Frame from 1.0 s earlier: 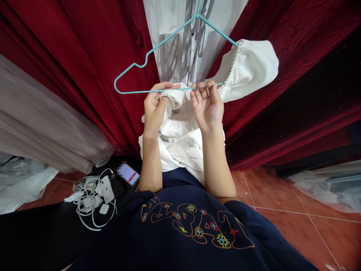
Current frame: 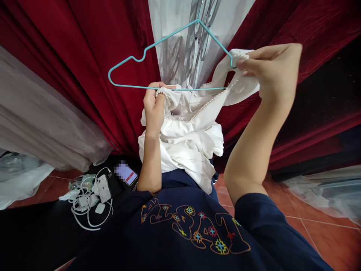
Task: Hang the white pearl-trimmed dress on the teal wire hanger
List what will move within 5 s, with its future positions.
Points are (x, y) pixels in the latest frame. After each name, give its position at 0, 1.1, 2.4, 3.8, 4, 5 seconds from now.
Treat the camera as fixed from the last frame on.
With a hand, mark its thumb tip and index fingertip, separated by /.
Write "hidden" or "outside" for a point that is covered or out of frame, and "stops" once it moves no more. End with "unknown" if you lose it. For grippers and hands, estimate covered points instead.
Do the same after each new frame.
teal wire hanger: (189, 60) (202, 62) (203, 62) (191, 63) (192, 61) (196, 61)
white pearl-trimmed dress: (186, 126) (184, 136) (182, 132) (182, 127) stops
left hand: (165, 90)/(165, 89) (157, 101)/(157, 94) (177, 93)/(180, 94) (168, 88)/(168, 89) (169, 87)/(169, 89) (155, 94)/(144, 86)
right hand: (238, 65)/(240, 60) (207, 91)/(204, 89) (207, 88)/(202, 90) (248, 36)/(265, 20) (267, 58)/(263, 57) (197, 95)/(195, 90)

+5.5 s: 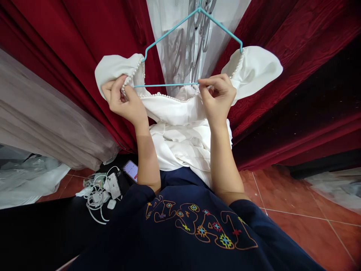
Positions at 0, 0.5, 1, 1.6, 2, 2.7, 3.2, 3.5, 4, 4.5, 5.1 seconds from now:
teal wire hanger: (195, 53) (196, 55) (197, 55) (195, 54) (193, 53) (191, 54) (193, 53) (199, 52) (203, 52) (208, 53) (209, 54)
white pearl-trimmed dress: (185, 122) (185, 122) (187, 124) (188, 127) (189, 126) (189, 125) (192, 124) (191, 130) (186, 130) stops
left hand: (125, 88)/(128, 78) (114, 79)/(115, 67) (135, 73)/(135, 66) (145, 102)/(150, 95) (159, 91)/(168, 83) (164, 95)/(173, 89) (164, 90)/(170, 88) (169, 89)/(174, 90) (165, 96)/(173, 92) (123, 85)/(119, 92) (154, 44)/(151, 49)
right hand: (200, 85)/(198, 83) (195, 85)/(198, 85) (197, 83)/(199, 85) (195, 84)/(197, 85) (194, 87)/(193, 83) (241, 59)/(238, 49) unknown

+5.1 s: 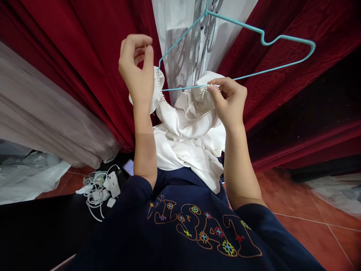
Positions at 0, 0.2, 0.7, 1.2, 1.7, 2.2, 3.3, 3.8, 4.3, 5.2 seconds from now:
teal wire hanger: (214, 53) (213, 52) (211, 49) (199, 53) (200, 52) (201, 51) (205, 53) (199, 52) (191, 52) (201, 50)
white pearl-trimmed dress: (186, 132) (187, 129) (187, 127) (191, 121) (192, 123) (191, 123) (189, 122) (191, 124) (191, 123) (187, 132)
left hand: (158, 41)/(155, 46) (175, 76)/(180, 75) (194, 83)/(201, 83) (188, 85)/(195, 86) (189, 88)/(197, 87) (191, 88)/(199, 87) (117, 69)/(118, 73) (170, 87)/(176, 82) (165, 84)/(171, 85) (165, 95)/(167, 90)
right hand: (211, 86)/(207, 87) (209, 86)/(206, 87) (231, 86)/(234, 77) (305, 26)/(303, 19) (287, 28)/(279, 24) (233, 56)/(236, 39) (201, 87)/(200, 89) (199, 86)/(195, 86) (258, 56)/(251, 49) (220, 87)/(215, 84)

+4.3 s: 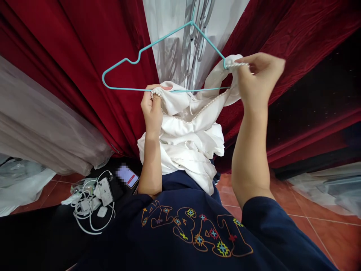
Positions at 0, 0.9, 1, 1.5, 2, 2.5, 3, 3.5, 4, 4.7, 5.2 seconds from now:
teal wire hanger: (183, 62) (192, 60) (190, 61) (196, 61) (197, 62) (195, 62) (190, 63) (192, 63) (193, 62) (191, 62) (186, 62)
white pearl-trimmed dress: (185, 128) (181, 136) (181, 136) (180, 134) (182, 134) (184, 131) stops
left hand: (159, 91)/(165, 91) (159, 100)/(161, 96) (148, 104)/(149, 100) (118, 53)/(111, 55) (181, 67)/(186, 65) (184, 93)/(197, 93) (180, 96)/(197, 92) (186, 97)/(197, 93) unknown
right hand: (242, 68)/(236, 62) (210, 94)/(206, 92) (212, 94)/(207, 93) (213, 92)/(210, 93) (212, 90)/(209, 92) unknown

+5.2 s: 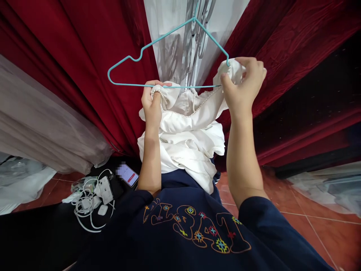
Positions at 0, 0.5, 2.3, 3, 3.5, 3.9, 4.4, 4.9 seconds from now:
teal wire hanger: (186, 59) (181, 59) (200, 58) (194, 60) (191, 59) (191, 59) (194, 58) (194, 58)
left hand: (157, 85)/(160, 85) (157, 85)/(160, 87) (148, 35)/(148, 37) (178, 91)/(189, 92) (180, 92)/(191, 92) (177, 91)/(187, 89) (140, 61)/(136, 58) (163, 104)/(161, 99)
right hand: (219, 71)/(216, 71) (270, 85)/(264, 84) (216, 82)/(224, 97) (283, 86)/(290, 88) unknown

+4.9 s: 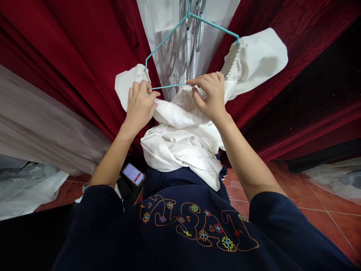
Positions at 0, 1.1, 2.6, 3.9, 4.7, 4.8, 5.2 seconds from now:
teal wire hanger: (191, 53) (189, 54) (179, 53) (202, 51) (194, 49) (194, 49) (188, 49)
left hand: (162, 104)/(160, 98) (147, 108)/(141, 109) (144, 88)/(141, 84) (137, 103)/(129, 99) (156, 69)/(153, 61) (155, 68)/(150, 59) (157, 66)/(156, 64)
right hand: (193, 91)/(186, 86) (194, 86)/(189, 86) (263, 66)/(260, 62) (214, 73)/(221, 82) (267, 70)/(280, 66) (275, 68)/(290, 68) unknown

